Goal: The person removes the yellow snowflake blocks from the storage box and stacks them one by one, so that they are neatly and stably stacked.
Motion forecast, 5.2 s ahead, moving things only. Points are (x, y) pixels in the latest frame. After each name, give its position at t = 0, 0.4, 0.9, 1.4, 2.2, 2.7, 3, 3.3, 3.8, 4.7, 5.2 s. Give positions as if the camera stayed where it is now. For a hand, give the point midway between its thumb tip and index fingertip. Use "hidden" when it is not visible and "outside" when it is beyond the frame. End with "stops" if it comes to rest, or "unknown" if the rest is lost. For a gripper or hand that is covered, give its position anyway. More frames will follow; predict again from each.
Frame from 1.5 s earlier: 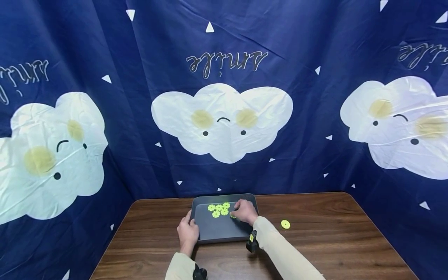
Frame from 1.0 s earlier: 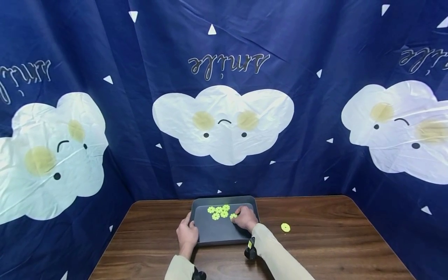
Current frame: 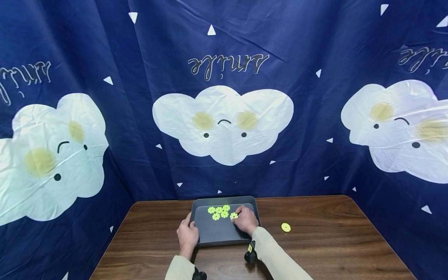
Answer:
yellow snowflake block: (234, 216) (234, 215) (232, 211) (256, 198) (283, 206) (286, 219) (286, 224) stops
right hand: (228, 219) (229, 217) (229, 211) (253, 196) (281, 204) (284, 217) (284, 222) stops

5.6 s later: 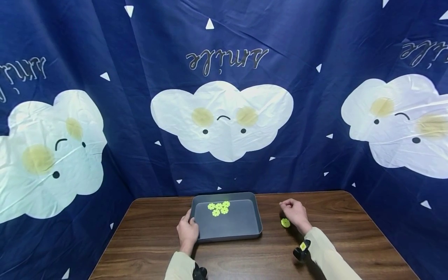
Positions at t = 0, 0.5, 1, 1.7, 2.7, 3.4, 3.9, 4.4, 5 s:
yellow snowflake block: (225, 210) (225, 210) (225, 210) (224, 210) (226, 211) (227, 210) (232, 205) (244, 196) (268, 195)
right hand: (276, 206) (249, 193) (223, 204) (219, 213) (224, 215) (224, 212) (227, 207) (239, 197) (265, 193)

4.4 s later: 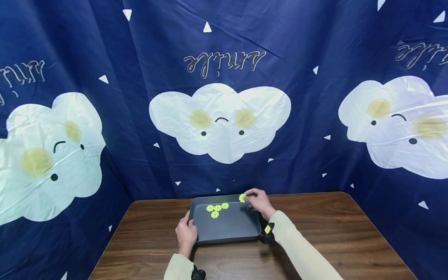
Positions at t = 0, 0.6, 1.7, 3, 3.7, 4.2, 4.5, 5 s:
yellow snowflake block: (243, 198) (267, 196) (284, 219) (284, 223) stops
right hand: (238, 198) (263, 194) (280, 219) (281, 222) (281, 222) (278, 212) (259, 196) (229, 197)

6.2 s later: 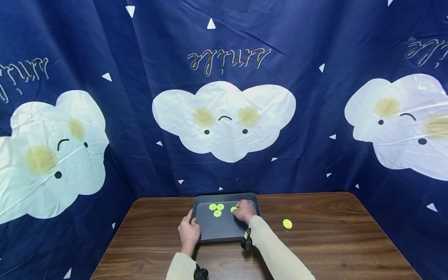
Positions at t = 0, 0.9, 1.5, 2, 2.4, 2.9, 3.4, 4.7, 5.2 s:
yellow snowflake block: (234, 209) (235, 210) (236, 208) (247, 195) (266, 196) (285, 202) (287, 216) (287, 222) (288, 222)
right hand: (231, 213) (230, 211) (229, 208) (242, 195) (264, 197) (282, 202) (283, 215) (285, 222) (285, 221)

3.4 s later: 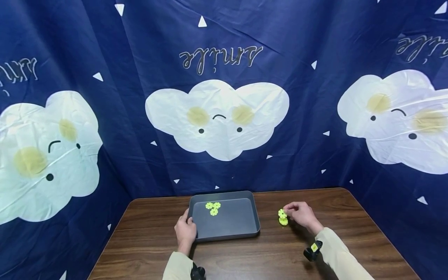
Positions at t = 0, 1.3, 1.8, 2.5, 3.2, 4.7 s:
yellow snowflake block: (214, 212) (214, 212) (214, 212) (214, 212) (213, 212) (229, 209)
right hand: (279, 212) (281, 219) (280, 218) (247, 190) (211, 209) (225, 214)

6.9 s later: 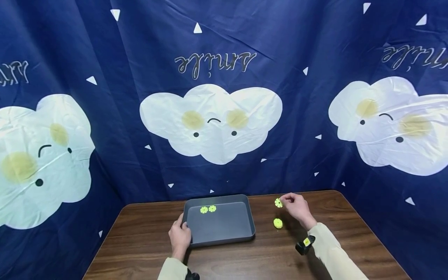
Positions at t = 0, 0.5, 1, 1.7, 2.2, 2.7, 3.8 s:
yellow snowflake block: (279, 202) (278, 218) (278, 221) (277, 222) (277, 222) hidden (278, 222)
right hand: (276, 201) (275, 217) (275, 220) (275, 221) (274, 218) (258, 204) (211, 215)

